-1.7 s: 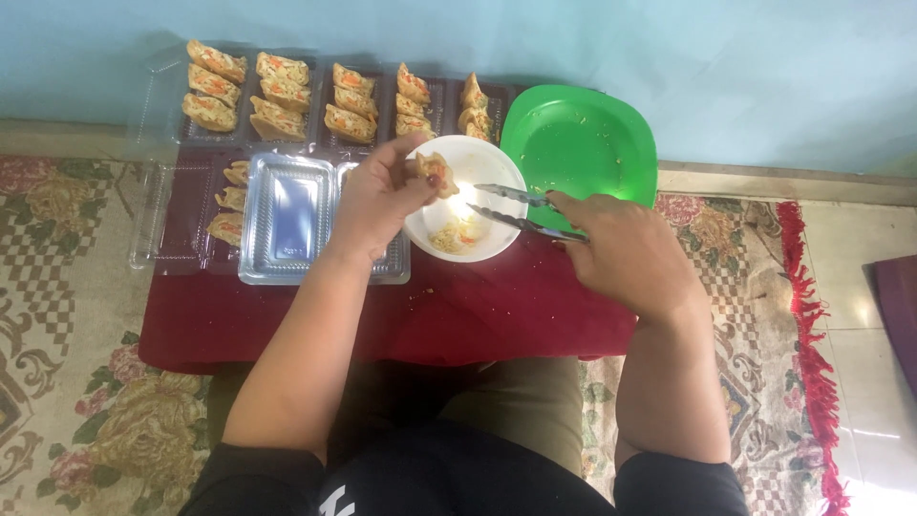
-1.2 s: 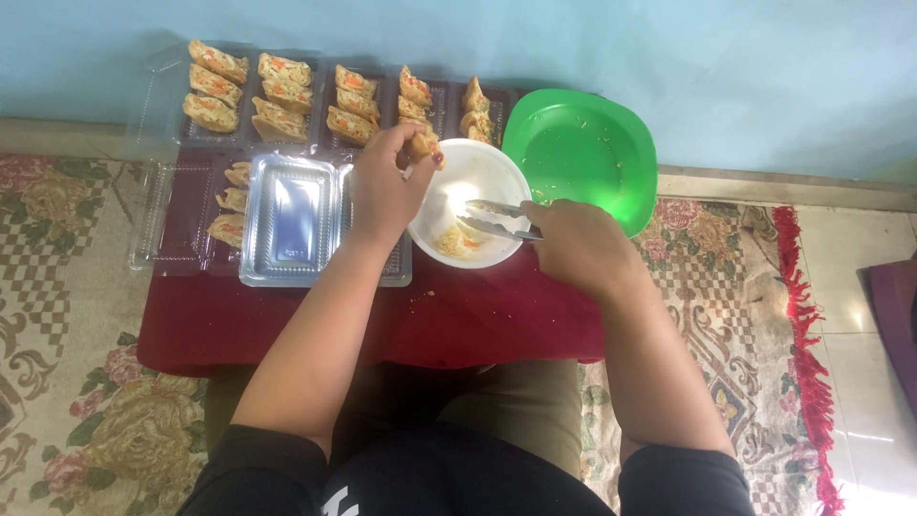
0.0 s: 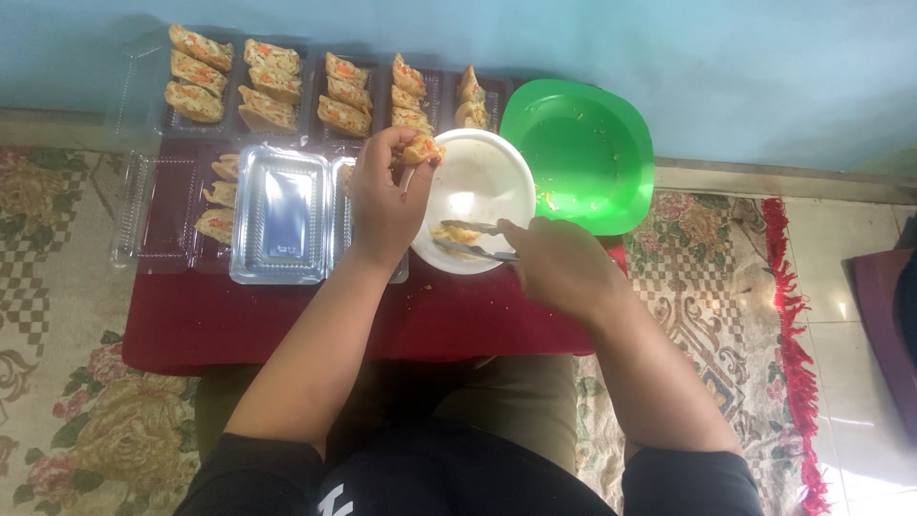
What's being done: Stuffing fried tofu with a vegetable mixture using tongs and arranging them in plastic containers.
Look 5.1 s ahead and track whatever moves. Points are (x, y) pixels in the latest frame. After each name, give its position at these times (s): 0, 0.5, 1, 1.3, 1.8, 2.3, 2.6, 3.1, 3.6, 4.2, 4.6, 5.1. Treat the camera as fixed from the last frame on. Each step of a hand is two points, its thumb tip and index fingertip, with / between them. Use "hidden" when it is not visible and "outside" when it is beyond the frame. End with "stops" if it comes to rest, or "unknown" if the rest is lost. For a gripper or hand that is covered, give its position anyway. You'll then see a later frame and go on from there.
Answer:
stuffed fried tofu piece: (420, 149) (425, 151) (424, 149) (419, 146) (406, 144) (436, 161) (437, 164) (450, 174) (452, 174) (409, 148) (410, 144) (415, 151)
metal tongs: (509, 247) (557, 214) (520, 222) (512, 210) (531, 209) (521, 175) (521, 182) (528, 180) (533, 189) (530, 194) (488, 206) (510, 215)
left hand: (439, 153)/(413, 134) (444, 156)/(418, 136) (442, 153)/(416, 135) (440, 151)/(413, 133) (414, 146)/(399, 123) (439, 177)/(430, 146) (447, 178)/(435, 151) (444, 176)/(439, 155) (432, 168)/(437, 156) (411, 148)/(405, 125) (407, 146)/(402, 114) (418, 162)/(419, 132)
right hand: (526, 261)/(506, 226) (549, 220)/(537, 218) (532, 233)/(491, 206) (525, 217)/(488, 200) (536, 212)/(513, 206) (539, 195)/(520, 165) (536, 207)/(521, 174) (549, 208)/(535, 169) (553, 212)/(537, 181) (555, 216)/(536, 179) (502, 217)/(491, 202) (520, 233)/(515, 205)

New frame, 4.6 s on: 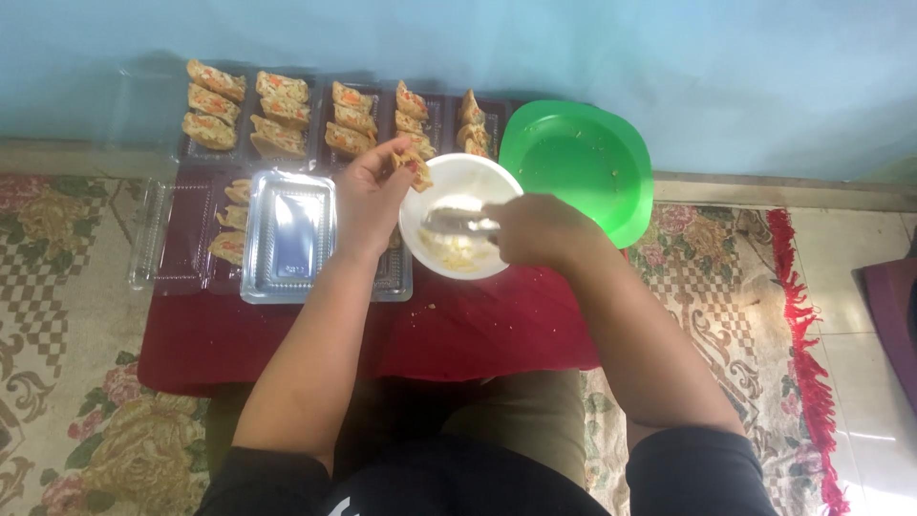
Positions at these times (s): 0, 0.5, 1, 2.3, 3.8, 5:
stuffed fried tofu piece: (415, 169) (420, 175) (420, 172) (428, 177) (411, 167) (457, 204)
metal tongs: (491, 226) (514, 234) (502, 235) (535, 232) (534, 228) (525, 224)
left hand: (412, 171)/(407, 141) (423, 186)/(424, 158) (422, 180)/(420, 148) (427, 181)/(430, 153) (407, 168)/(401, 135) (452, 190)/(458, 187)
right hand: (506, 237)/(494, 222) (524, 252)/(519, 224) (501, 252)/(488, 215) (548, 240)/(551, 240) (549, 242)/(545, 240) (533, 240)/(528, 210)

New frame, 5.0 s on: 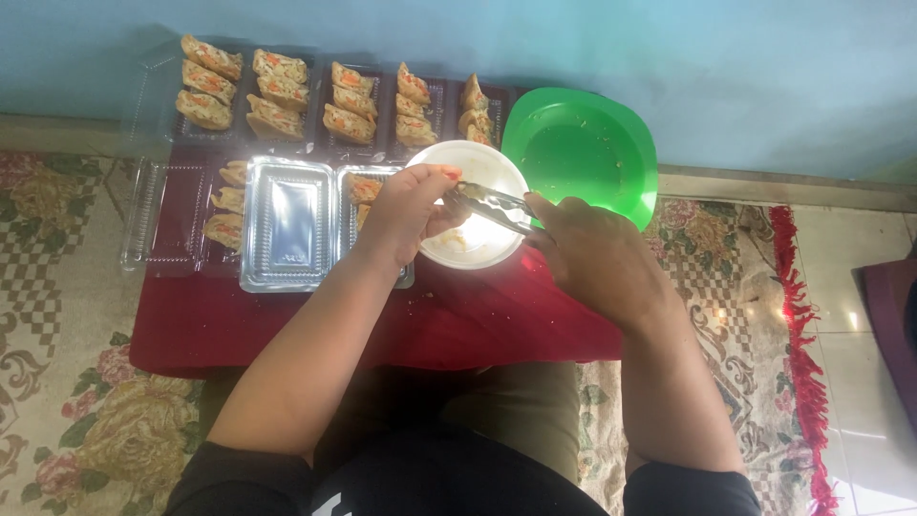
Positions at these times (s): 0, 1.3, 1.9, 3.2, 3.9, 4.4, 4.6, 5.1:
stuffed fried tofu piece: (456, 193) (456, 188) (449, 189) (470, 171) (459, 164) (454, 152) (452, 151) (468, 165)
metal tongs: (526, 216) (517, 176) (519, 206) (536, 193) stops
left hand: (451, 179)/(457, 176) (452, 174)/(452, 168) (451, 206)/(455, 166) (475, 197)/(474, 162) (460, 192)/(457, 148) (454, 182)/(456, 139) (455, 183)/(455, 141) (461, 195)/(466, 148)
right hand: (534, 233)/(530, 201) (541, 200)/(520, 197) (511, 223)/(517, 206) (491, 173)/(484, 159) (524, 162)/(467, 152) (548, 186)/(475, 170) (533, 185)/(483, 160) (517, 175)/(505, 138)

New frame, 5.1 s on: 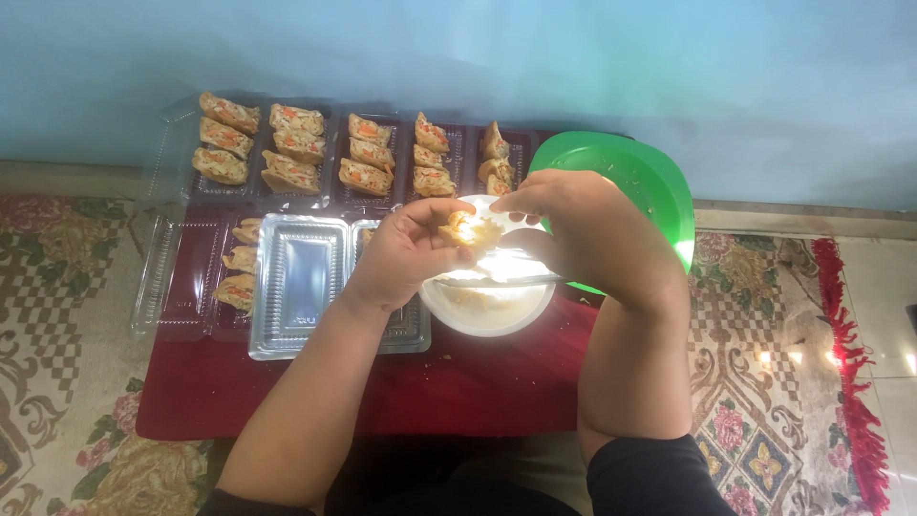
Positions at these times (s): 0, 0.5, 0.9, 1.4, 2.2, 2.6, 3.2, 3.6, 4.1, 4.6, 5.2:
stuffed fried tofu piece: (470, 229) (460, 238) (454, 207) (432, 189) (466, 223) stops
metal tongs: (540, 268) (540, 268) (539, 264) (556, 249) (614, 235) (616, 227) (616, 235) (609, 237) (602, 240) (620, 227) (612, 235)
left hand: (462, 260)/(467, 212) (477, 268)/(480, 220) (461, 236)/(454, 189) (443, 210)/(427, 169) (463, 249)/(465, 208) (463, 253)/(467, 211) (463, 253)/(464, 208) (464, 251)/(465, 207) (465, 256)/(466, 215) (460, 251)/(458, 205) (456, 253)/(466, 205)
right hand: (518, 245)/(504, 208) (486, 235)/(484, 244) (531, 249)/(522, 216) (527, 256)/(517, 232) (548, 242)/(521, 203) (549, 239)/(514, 201) (542, 244)/(516, 200) (539, 245)/(515, 209) (535, 245)/(508, 213) (557, 236)/(520, 200) (545, 245)/(511, 202)

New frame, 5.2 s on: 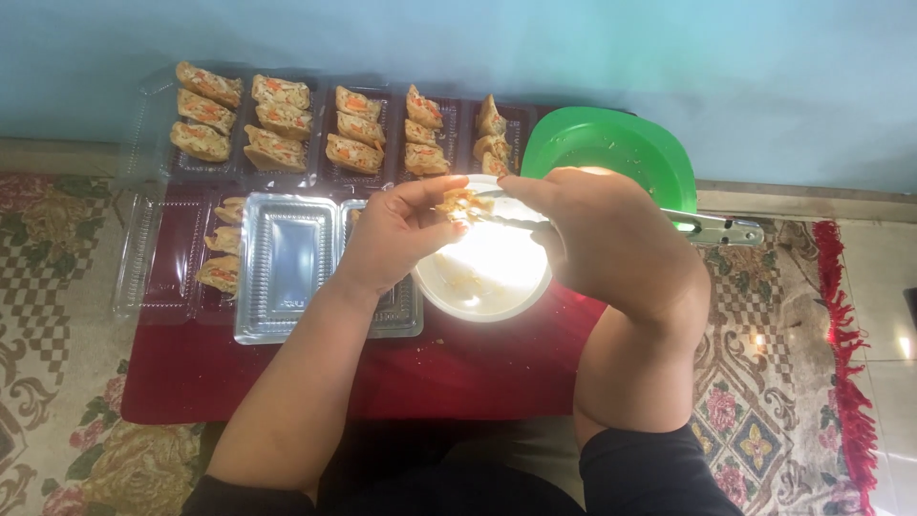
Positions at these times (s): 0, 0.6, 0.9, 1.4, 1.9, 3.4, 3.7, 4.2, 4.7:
stuffed fried tofu piece: (463, 206) (450, 205) (449, 208) (454, 201) (446, 209) (442, 202) (436, 204) (448, 204) (456, 211)
metal tongs: (619, 219) (626, 230) stops
left hand: (453, 236)/(464, 185) (444, 213)/(450, 185) (447, 214)/(445, 194) (452, 226)/(453, 184) (445, 215)/(446, 199) (450, 213)/(453, 187) (453, 216)/(454, 200) (450, 242)/(455, 188) (453, 243)/(468, 197)
right hand: (547, 229)/(511, 182) (561, 241)/(526, 183) (565, 249)/(522, 187) (551, 242)/(513, 194) (565, 251)/(520, 194) (557, 241)/(517, 186) (545, 235)/(510, 193) (559, 243)/(517, 182) (555, 244)/(516, 180)

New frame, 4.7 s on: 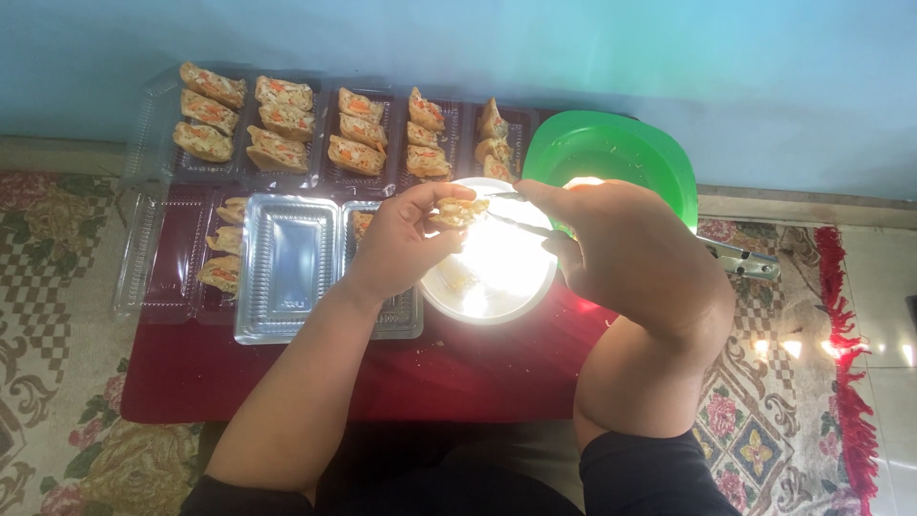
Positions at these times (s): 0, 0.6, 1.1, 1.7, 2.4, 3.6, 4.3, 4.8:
stuffed fried tofu piece: (458, 212) (463, 213) (459, 209) (454, 206) (436, 202) (454, 234) (467, 228) (474, 238)
metal tongs: (628, 239) (628, 229) (632, 232) (633, 239) (633, 241) (619, 245) (632, 237) (553, 127)
left hand: (455, 244)/(471, 198) (456, 249)/(474, 195) (456, 243)/(466, 194) (457, 217)/(465, 193) (452, 214)/(456, 186) (469, 250)/(460, 230) (460, 256)/(473, 213) (466, 269)/(479, 225)
right hand: (558, 246)/(519, 182) (554, 235)/(514, 201) (554, 245)/(522, 218) (567, 242)/(526, 194) (569, 248)/(540, 184) (554, 263)/(515, 213) (564, 246)/(528, 188) (501, 151)/(502, 115)

